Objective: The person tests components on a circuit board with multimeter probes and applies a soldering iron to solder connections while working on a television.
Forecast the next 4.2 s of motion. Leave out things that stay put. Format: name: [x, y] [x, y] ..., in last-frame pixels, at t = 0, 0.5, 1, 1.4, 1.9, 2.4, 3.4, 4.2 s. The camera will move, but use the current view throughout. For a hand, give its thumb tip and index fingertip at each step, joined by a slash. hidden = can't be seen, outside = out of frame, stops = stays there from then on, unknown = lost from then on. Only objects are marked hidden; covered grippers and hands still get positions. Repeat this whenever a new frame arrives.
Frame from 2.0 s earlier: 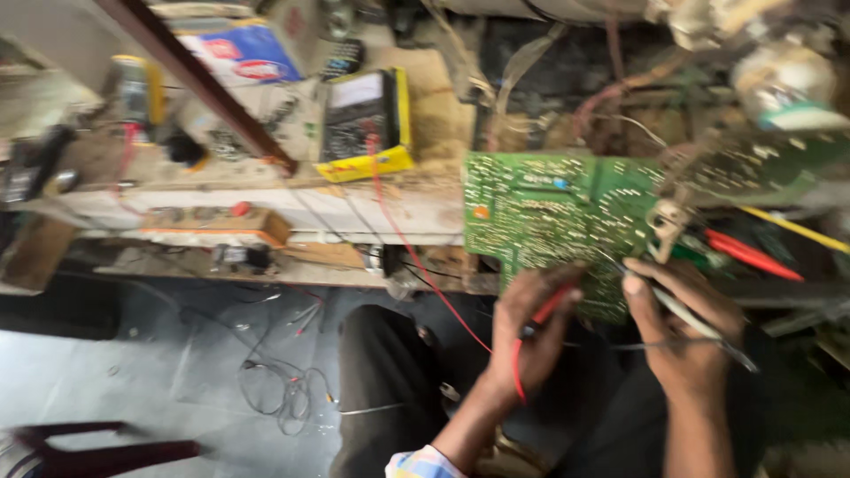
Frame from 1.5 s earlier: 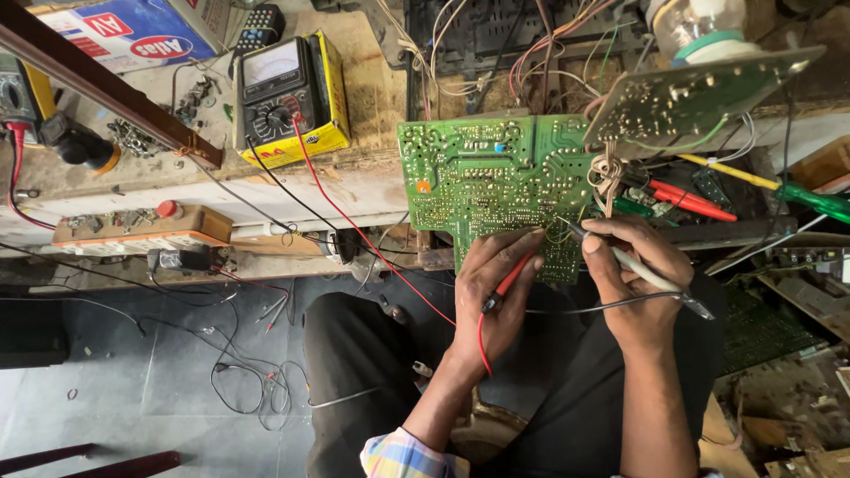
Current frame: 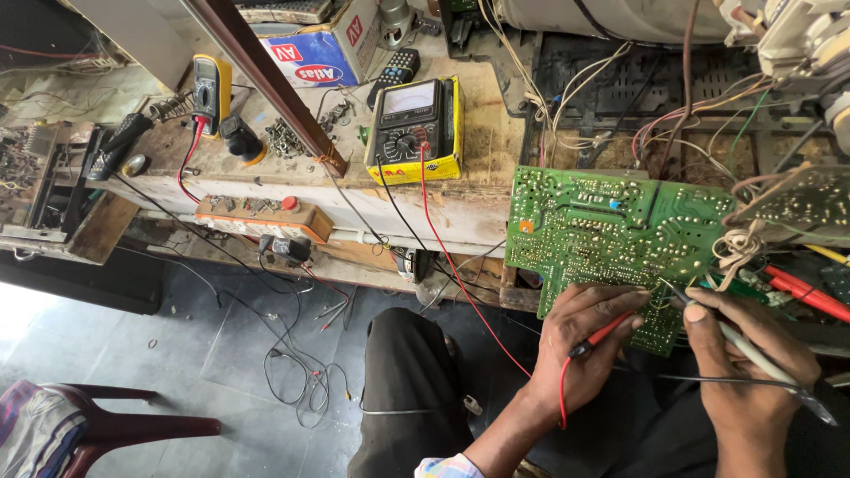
red multimeter probe: [604, 332] [603, 335] [583, 337] [558, 340] [575, 325] [578, 322] [608, 317] [603, 309]
off-white multimeter probe with black lead: [752, 353] [749, 359] [774, 373] [739, 376] [727, 368] [734, 368] [762, 376] [747, 384]
thin yellow wire: [660, 291] [660, 291] [660, 291] [660, 291] [668, 300] [667, 309] [686, 314] [683, 309]
left hand: [639, 322]/[646, 293] [638, 330]/[643, 298] [619, 329]/[621, 302] [595, 320]/[605, 309] [636, 322]/[619, 291] [650, 317]/[622, 293] [676, 324]/[660, 286] [662, 310]/[653, 288]
right hand: [693, 306]/[701, 294] [690, 311]/[700, 297] [715, 325]/[717, 312] [687, 316]/[691, 289] [665, 314]/[689, 296] [660, 329]/[693, 303] [692, 329]/[722, 314] [691, 327]/[724, 316]

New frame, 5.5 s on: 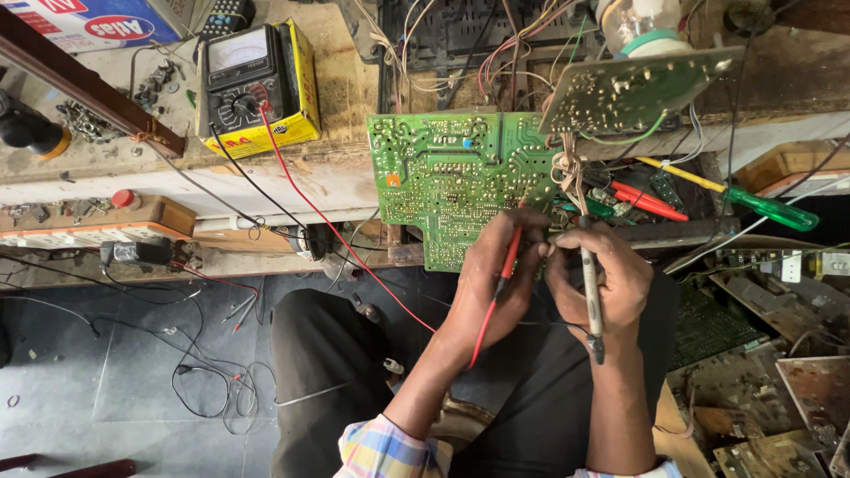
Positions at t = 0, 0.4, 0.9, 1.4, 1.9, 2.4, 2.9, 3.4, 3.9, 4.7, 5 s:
off-white multimeter probe with black lead: [591, 289] [575, 288] [598, 288] [590, 295] [623, 300] [591, 318] [602, 310] [633, 329] [594, 313] [591, 316] [600, 320]
thin yellow wire: hidden hidden hidden [546, 236] [548, 243] [550, 254] [563, 251] [576, 247] [564, 242] stops
left hand: [540, 251]/[540, 222] [525, 274]/[538, 231] [555, 250]/[557, 227] [541, 245]/[529, 219] [549, 252]/[539, 231] [540, 258]/[532, 237] [563, 251]/[557, 235] [561, 251]/[553, 228] [558, 249]/[553, 221] [554, 252]/[548, 221] [554, 247]/[546, 215]
right hand: [551, 249]/[563, 234] [550, 255]/[564, 234] [566, 248]/[579, 234] [556, 248]/[561, 231] [564, 264]/[556, 262] [560, 271]/[572, 254] [574, 260]/[577, 254] [602, 266]/[598, 256] [572, 259]/[578, 247] [574, 261]/[581, 246] [571, 263]/[571, 257]

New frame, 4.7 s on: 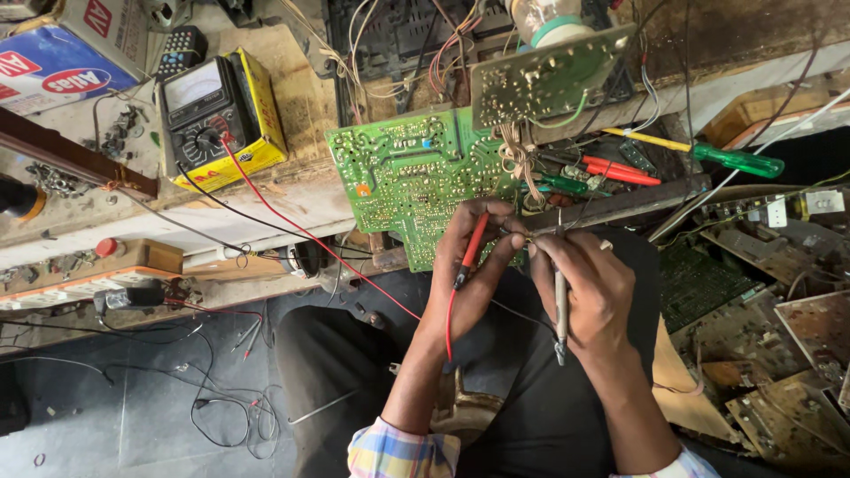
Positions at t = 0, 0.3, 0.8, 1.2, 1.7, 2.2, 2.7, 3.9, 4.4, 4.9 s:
red multimeter probe: [471, 247] [471, 247] [485, 255] [504, 257] [491, 253] [488, 254] [498, 263] [497, 258] [496, 261] [488, 258]
off-white multimeter probe with black lead: [560, 299] [573, 300] [594, 287] [574, 278] [594, 277] [576, 283] [592, 291] [616, 301] [587, 304] [577, 286]
left hand: [517, 242]/[507, 212] [517, 236]/[504, 207] [517, 242]/[515, 201] [505, 264]/[518, 201] [515, 243]/[505, 202] [505, 248]/[505, 204] [499, 270]/[515, 213] [517, 253]/[517, 211] stops
right hand: [538, 248]/[540, 232] [539, 249]/[537, 243] [552, 240]/[553, 221] [541, 241]/[534, 225] [546, 241]/[544, 231] [536, 245]/[536, 230] [547, 253]/[545, 252] [573, 243]/[571, 240] [547, 253]/[552, 246] [537, 251]/[545, 230]

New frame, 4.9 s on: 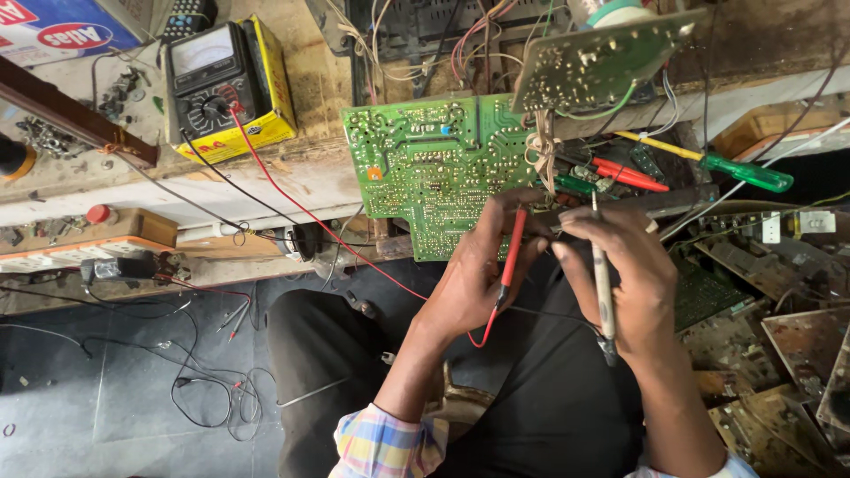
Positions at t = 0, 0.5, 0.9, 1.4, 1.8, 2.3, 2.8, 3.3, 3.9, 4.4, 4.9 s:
red multimeter probe: [513, 251] [501, 247] [508, 239] [504, 250] [513, 262] [499, 260] [491, 267] [503, 270] [512, 263] [521, 279] hidden
off-white multimeter probe with black lead: [602, 285] [624, 279] [627, 292] [618, 270] [610, 279] [674, 268] [602, 289] [626, 285] [630, 281] [735, 320] hidden
thin yellow wire: [554, 238] [558, 240] [560, 244] [554, 248] [545, 238] [552, 233] [544, 241] [555, 239] [569, 242] [581, 245] [570, 249]
left hand: [542, 244]/[535, 192] [544, 244]/[515, 180] [547, 234]/[520, 184] [544, 238]/[532, 197] [550, 252]/[538, 208] [537, 248]/[531, 214] [539, 248]/[533, 217] [544, 253]/[532, 216] [556, 247]/[544, 215] [569, 256]/[554, 211] [554, 393]/[543, 360]
right hand: [562, 247]/[574, 226] [580, 232]/[594, 217] [575, 249]/[593, 235] [563, 233]/[557, 213] [570, 237]/[567, 226] [619, 213]/[625, 207] [556, 242]/[557, 233] [584, 233]/[595, 232] [574, 233]/[588, 227] [732, 293]/[721, 232] [755, 37]/outside

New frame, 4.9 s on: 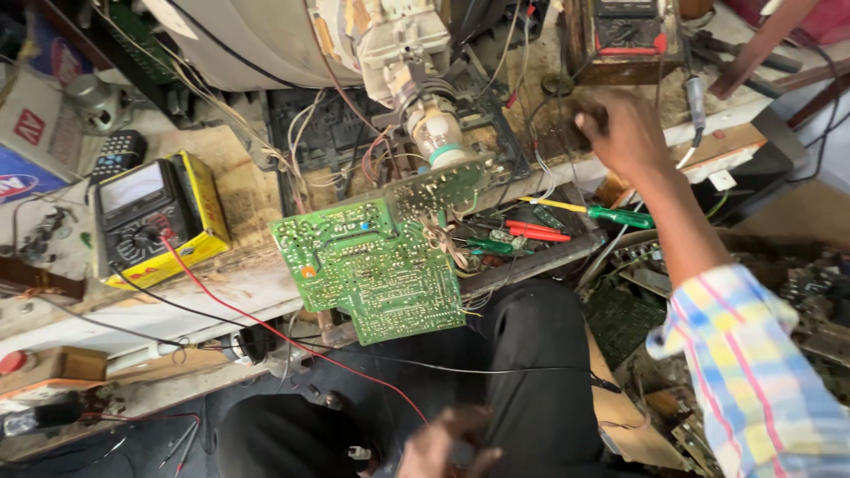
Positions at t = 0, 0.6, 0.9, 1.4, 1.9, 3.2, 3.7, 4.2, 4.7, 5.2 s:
small round tin of soldering flux: [558, 84] [582, 92] [600, 172] [492, 299] [483, 308] [474, 312] [474, 313] [484, 304] [474, 311] [475, 313]
thin yellow wire: [473, 313] [473, 313] [473, 313] [467, 295] [458, 291] [456, 286] [457, 286] [469, 303] [463, 303] [460, 301]
left hand: [500, 448]/[481, 417] [459, 387]/[451, 379] [447, 329]/[430, 297] [459, 310]/[455, 301] [459, 305]/[456, 299] [456, 298]/[455, 295] [457, 298]/[456, 293] [462, 310]/[459, 308] [457, 307]/[457, 308] [454, 306]/[454, 306]
right hand: [578, 116]/[584, 86] [580, 102]/[599, 90] [590, 202]/[618, 179] [482, 321]/[528, 283] [476, 330]/[523, 291] [467, 334]/[505, 297] [468, 336]/[505, 299] [484, 326]/[518, 288] [477, 333]/[502, 293] [479, 334]/[504, 294]

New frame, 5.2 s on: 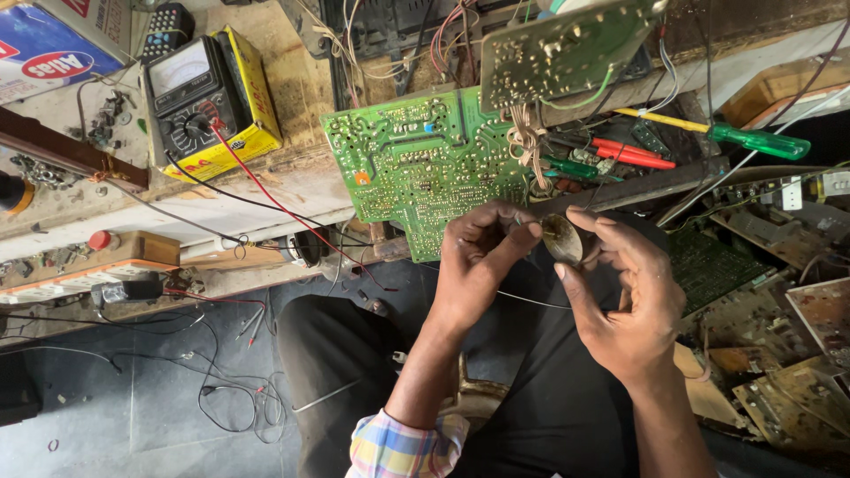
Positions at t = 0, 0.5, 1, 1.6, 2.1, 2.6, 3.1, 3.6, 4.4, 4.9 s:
small round tin of soldering flux: [563, 239] [620, 226] [570, 213] [570, 217] [571, 221] [566, 222] [566, 226] [567, 229] [575, 229] [578, 223]
left hand: [534, 229]/[533, 229] [529, 230]/[530, 208] [540, 229]/[537, 219] [538, 225]/[540, 214] [540, 229]/[534, 217] [542, 232]/[534, 222] [538, 228]/[533, 218] [538, 227]/[533, 215] [538, 229]/[536, 216] [541, 232]/[541, 213]
right hand: [561, 264]/[608, 219] [612, 250]/[688, 209] [573, 238]/[609, 182] [576, 241]/[590, 193] [579, 247]/[568, 196] [574, 247]/[563, 196] [575, 250]/[565, 198] [576, 255]/[564, 201] [582, 260]/[571, 200] [584, 252]/[580, 194]

